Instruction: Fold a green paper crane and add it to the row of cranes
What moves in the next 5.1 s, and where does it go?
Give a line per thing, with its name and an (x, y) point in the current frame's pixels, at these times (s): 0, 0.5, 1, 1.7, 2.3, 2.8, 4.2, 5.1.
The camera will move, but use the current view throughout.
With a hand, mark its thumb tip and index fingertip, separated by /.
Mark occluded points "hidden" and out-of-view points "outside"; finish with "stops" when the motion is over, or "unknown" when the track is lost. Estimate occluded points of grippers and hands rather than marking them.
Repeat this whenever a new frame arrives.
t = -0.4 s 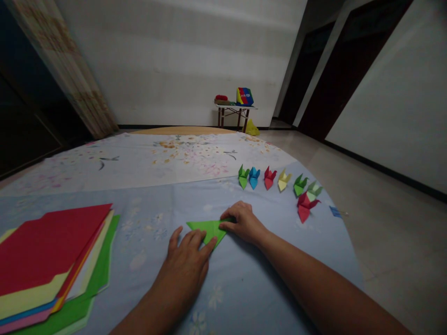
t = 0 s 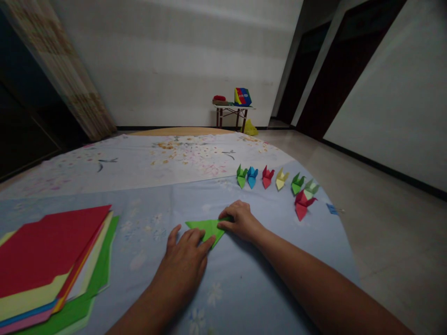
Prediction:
green origami paper: (208, 231) (209, 230) (209, 229) (211, 229) (212, 229) (209, 229) (209, 228) (203, 223)
left hand: (203, 253)/(217, 240) (212, 244)/(216, 240) (213, 244)/(215, 241) (213, 245)/(215, 240) (213, 245)/(215, 240) (210, 245)/(215, 236) (204, 236)/(203, 235) (202, 232)/(191, 217)
right hand: (218, 226)/(220, 221) (218, 226)/(219, 220) (219, 226)/(219, 216) (229, 220)/(237, 194) (228, 221)/(236, 196) (222, 241)/(213, 228) (222, 229)/(222, 224) (217, 232)/(214, 227)

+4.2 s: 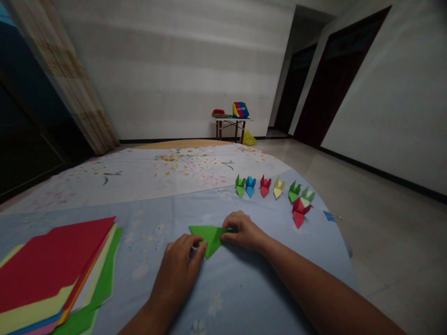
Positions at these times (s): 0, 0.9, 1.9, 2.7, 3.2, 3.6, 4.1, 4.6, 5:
green origami paper: (210, 237) (204, 232) (211, 240) (214, 245) (216, 246) (215, 245) (215, 245) (211, 248) (211, 241)
left hand: (205, 245)/(204, 244) (203, 240)/(192, 226) (207, 248)/(209, 234) (209, 242)/(207, 228) (212, 245)/(210, 229) (210, 246)/(209, 229) (210, 244)/(209, 229) (216, 244)/(208, 227) (211, 243)/(207, 227)
right hand: (222, 238)/(223, 233) (218, 241)/(214, 236) (221, 236)/(216, 239) (220, 241)/(217, 242) (219, 241)/(216, 243) (218, 241)/(216, 243) (218, 240)/(216, 244) (215, 240)/(212, 244) (218, 234)/(215, 237)

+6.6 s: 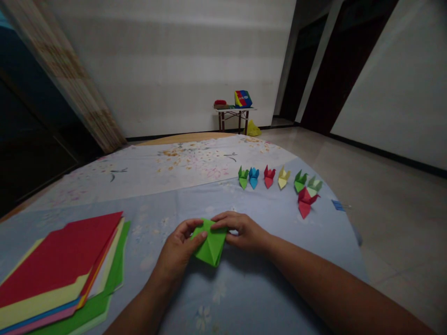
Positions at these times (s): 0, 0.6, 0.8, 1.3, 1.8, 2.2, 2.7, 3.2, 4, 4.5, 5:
green origami paper: (211, 242) (210, 241) (210, 241) (210, 243) (217, 238) (220, 236) (219, 236) (221, 236) (217, 239) stops
left hand: (209, 232)/(203, 223) (209, 232)/(205, 221) (205, 227)/(206, 224) (207, 227)/(207, 226) (208, 238)/(215, 225) (210, 241)/(217, 227) (210, 241)/(218, 228) (210, 241)/(219, 228) (203, 249)/(214, 234) (192, 265)/(211, 244) (199, 255)/(212, 236)
right hand: (223, 238)/(211, 230) (218, 231)/(220, 229) (218, 231)/(219, 228) (217, 231)/(217, 227) (223, 227)/(220, 224) (231, 215)/(226, 212) (226, 231)/(219, 227) (241, 231)/(236, 232) (223, 233)/(210, 221) stops

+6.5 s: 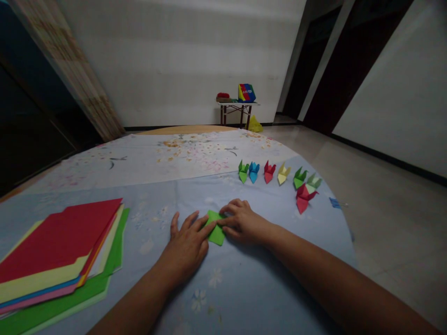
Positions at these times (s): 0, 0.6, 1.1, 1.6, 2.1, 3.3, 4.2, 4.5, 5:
left hand: (202, 239)/(216, 223) (211, 236)/(216, 223) (213, 243)/(217, 225) (213, 244)/(215, 225) (212, 241)/(215, 222) stops
right hand: (225, 230)/(216, 224) (225, 226)/(220, 223) (221, 226)/(214, 216) (229, 212)/(225, 200) (228, 221)/(222, 209) (227, 232)/(222, 226) (227, 227)/(222, 227) (228, 226)/(224, 228) (231, 225)/(226, 228)

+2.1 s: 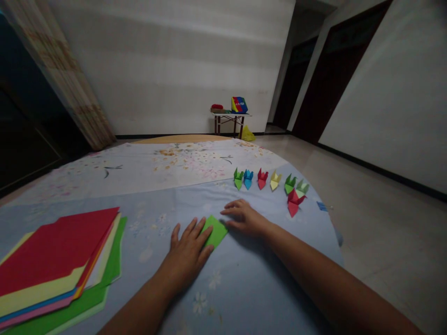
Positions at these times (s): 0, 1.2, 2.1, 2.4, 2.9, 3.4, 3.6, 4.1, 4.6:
right hand: (226, 226)/(220, 215) (225, 236)/(220, 231) (225, 231)/(220, 231) (226, 231)/(222, 232) stops

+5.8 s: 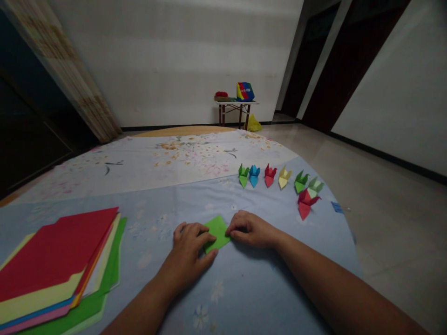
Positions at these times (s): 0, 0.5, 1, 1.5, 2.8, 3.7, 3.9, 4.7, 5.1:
green origami paper: (216, 232) (216, 233) (217, 232) (216, 233) (217, 235) (221, 239) stops
left hand: (213, 252)/(215, 242) (213, 251)/(216, 242) (212, 251)/(215, 241) (212, 251)/(215, 239) (211, 247)/(212, 245) (216, 257)/(219, 251) (217, 258)/(219, 251) (214, 257)/(224, 248) (214, 257)/(226, 253)

